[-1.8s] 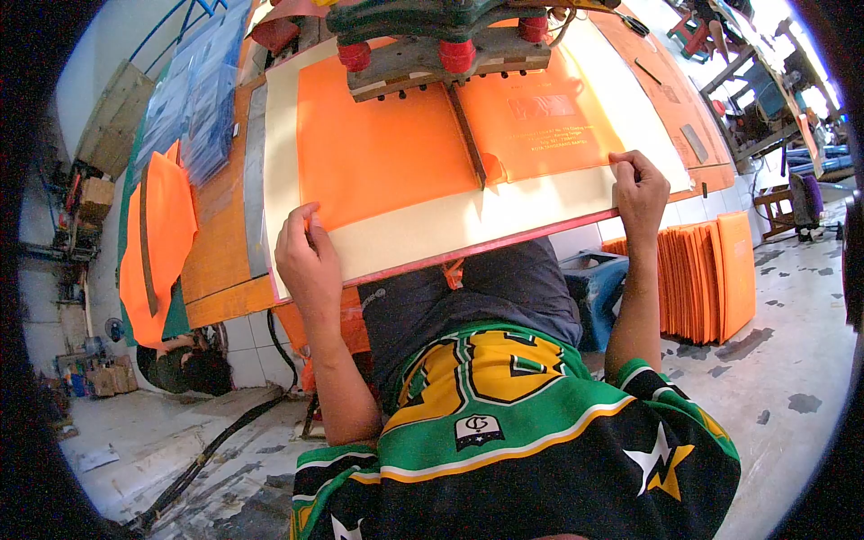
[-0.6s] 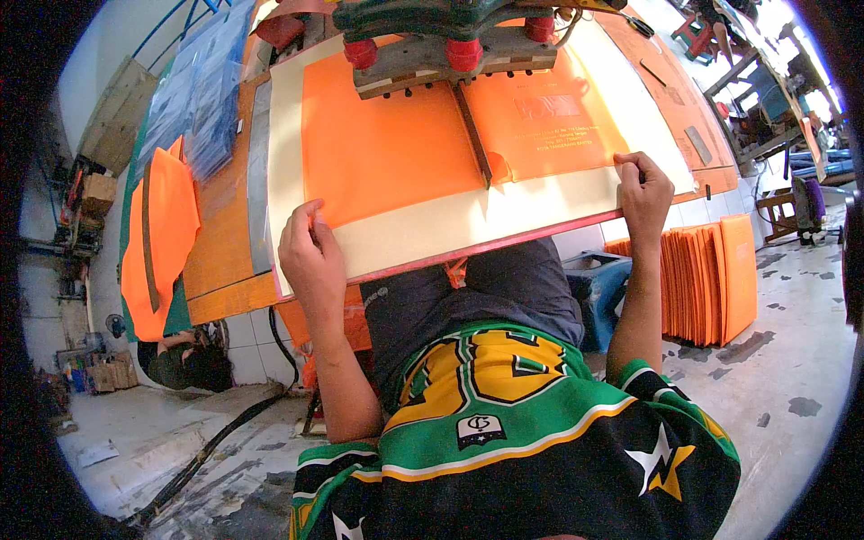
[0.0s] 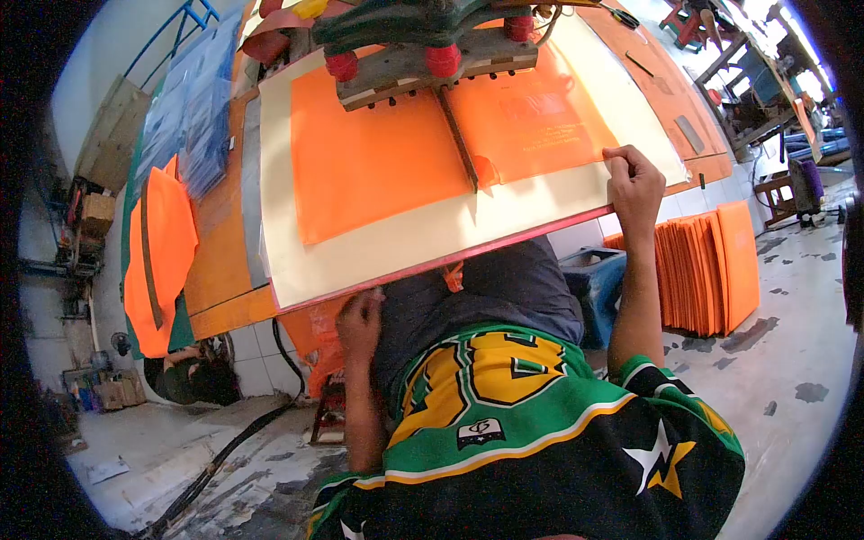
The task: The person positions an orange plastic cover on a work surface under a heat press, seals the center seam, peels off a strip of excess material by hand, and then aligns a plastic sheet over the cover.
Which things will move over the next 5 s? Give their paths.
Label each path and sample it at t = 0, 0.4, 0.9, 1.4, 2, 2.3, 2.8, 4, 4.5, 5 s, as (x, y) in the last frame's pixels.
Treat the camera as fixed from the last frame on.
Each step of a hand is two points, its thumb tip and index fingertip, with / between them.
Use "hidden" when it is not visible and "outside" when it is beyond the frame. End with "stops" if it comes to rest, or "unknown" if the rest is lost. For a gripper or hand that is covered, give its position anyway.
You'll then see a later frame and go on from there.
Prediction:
left hand: (379, 295)/(377, 296) (284, 242)/(293, 233) (286, 238)/(295, 224) (279, 235)/(287, 215) stops

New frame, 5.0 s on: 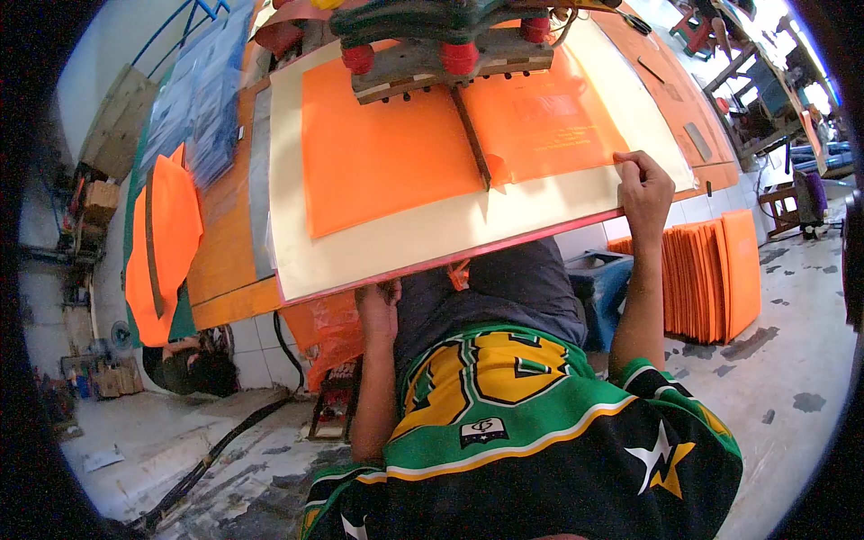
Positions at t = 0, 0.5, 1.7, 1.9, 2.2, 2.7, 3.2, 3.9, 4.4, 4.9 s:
left hand: (363, 268)/(378, 267) (413, 262)/(419, 278) (432, 275)/(434, 278) (446, 285)/(447, 291) (425, 246)/(422, 242) (452, 185)/(434, 144) (454, 189)/(438, 154) stops
right hand: (626, 162)/(620, 156) (628, 162)/(620, 157) (627, 161)/(620, 157) (628, 159)/(621, 155) (611, 150)/(603, 138) (509, 149)/(508, 119) (508, 150)/(509, 121) (509, 147)/(508, 121) (509, 146)/(508, 120) (510, 152)/(506, 132)

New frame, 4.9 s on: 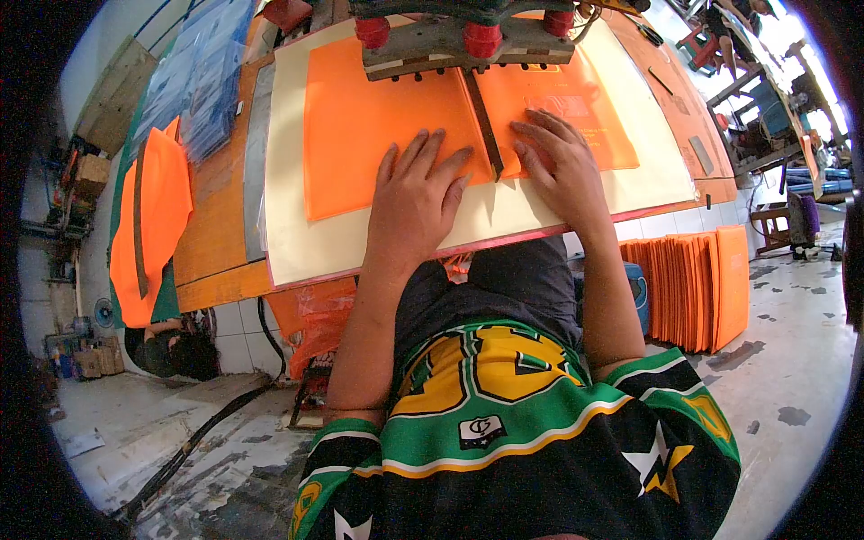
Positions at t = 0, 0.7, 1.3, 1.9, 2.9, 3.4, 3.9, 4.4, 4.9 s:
long dark brown strip: (485, 121) (485, 121) (488, 114) (489, 115) (489, 115) (488, 115) (494, 115) (502, 113) (503, 113)
right hand: (523, 147)/(520, 127) (530, 142)/(530, 132) (536, 146)/(535, 133) (532, 145)/(532, 135) (533, 145)/(533, 135) (535, 144)/(533, 133) (524, 163)/(527, 160) (515, 171)/(516, 169) (509, 170)/(514, 176)

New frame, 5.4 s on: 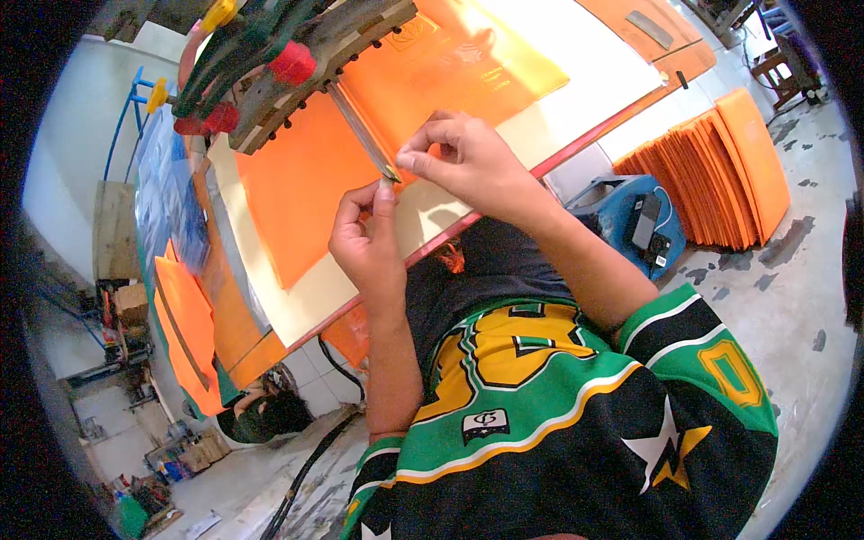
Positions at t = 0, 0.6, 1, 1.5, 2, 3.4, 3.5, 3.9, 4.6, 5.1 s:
small yellow tape scrap: (391, 173) (389, 174) (391, 173) (392, 178) (385, 184) (374, 314) (367, 318) (354, 333) (336, 353) (218, 387)
left hand: (384, 186)/(388, 189) (387, 188)/(389, 191) (391, 189)/(390, 192) (387, 187)/(382, 186) (384, 186)/(381, 183) (364, 336)/(407, 281) (348, 352)/(396, 290) (360, 358)/(364, 305) (372, 348)/(353, 349) (235, 408)/(220, 413)
right hand: (404, 168)/(414, 163) (406, 170)/(414, 161) (412, 161)/(415, 149) (406, 170)/(421, 165) (410, 175)/(422, 163) (400, 316)/(376, 293) (401, 318)/(378, 304) (394, 326)/(371, 315) (382, 343)/(368, 324) (516, 78)/(527, 54)

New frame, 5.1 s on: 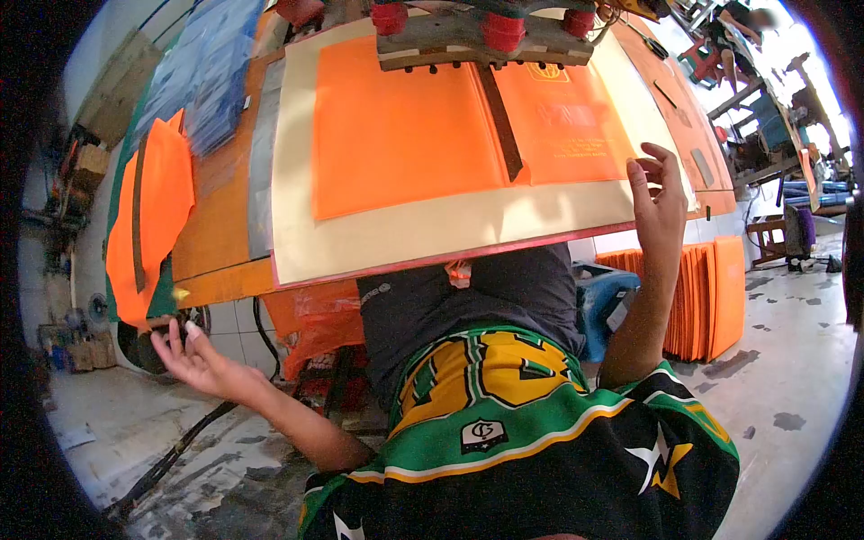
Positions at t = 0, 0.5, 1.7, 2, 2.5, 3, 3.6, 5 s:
orange plastic cover: (482, 105) (482, 105) (485, 102) (486, 100) (491, 103) (489, 99) (484, 118) (459, 182)
small yellow tape scrap: (181, 293) (193, 280) stops
left hand: (186, 328)/(161, 325) (349, 208)/(314, 178) (309, 173)/(299, 157) (313, 177)/(305, 162) (316, 184)/(309, 169) (309, 184)/(304, 172) (280, 192)/(273, 183) (271, 313)/(264, 274)
right hand: (635, 160)/(644, 148) (628, 150)/(645, 143) (653, 129)/(653, 122) (646, 126)/(650, 118) (653, 129)/(652, 122) (653, 136)/(655, 135) (658, 164)/(658, 157) (658, 256)/(651, 204)

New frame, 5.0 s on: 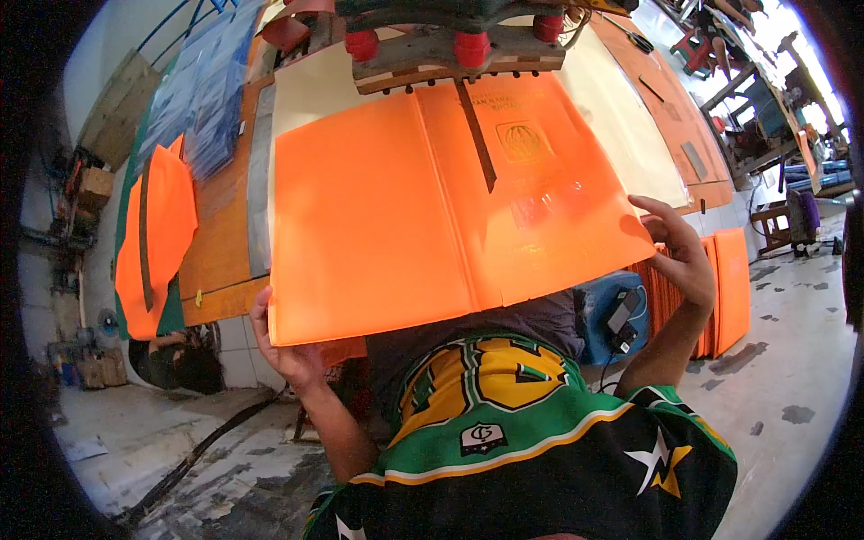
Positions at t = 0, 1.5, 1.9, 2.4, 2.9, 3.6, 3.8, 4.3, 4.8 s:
orange plastic cover: (443, 196) (523, 289) (518, 277) (518, 277) (499, 237) (469, 186) (476, 184) (466, 126) (464, 135)
left hand: (272, 327)/(264, 291) (332, 245)/(331, 261) (360, 217)/(330, 227) (353, 250)/(319, 255) (329, 192)/(302, 206) (305, 115)/(296, 129) (318, 150)/(309, 128) (314, 103)/(293, 77) (307, 105)/(306, 89)
right hand: (646, 255)/(636, 203) (698, 200)/(689, 191) (662, 175)/(658, 179) (658, 193)/(665, 203) (630, 147)/(628, 157) (593, 107)/(595, 90) (599, 113)/(600, 87) (567, 59)/(577, 48) (576, 59)/(579, 56)

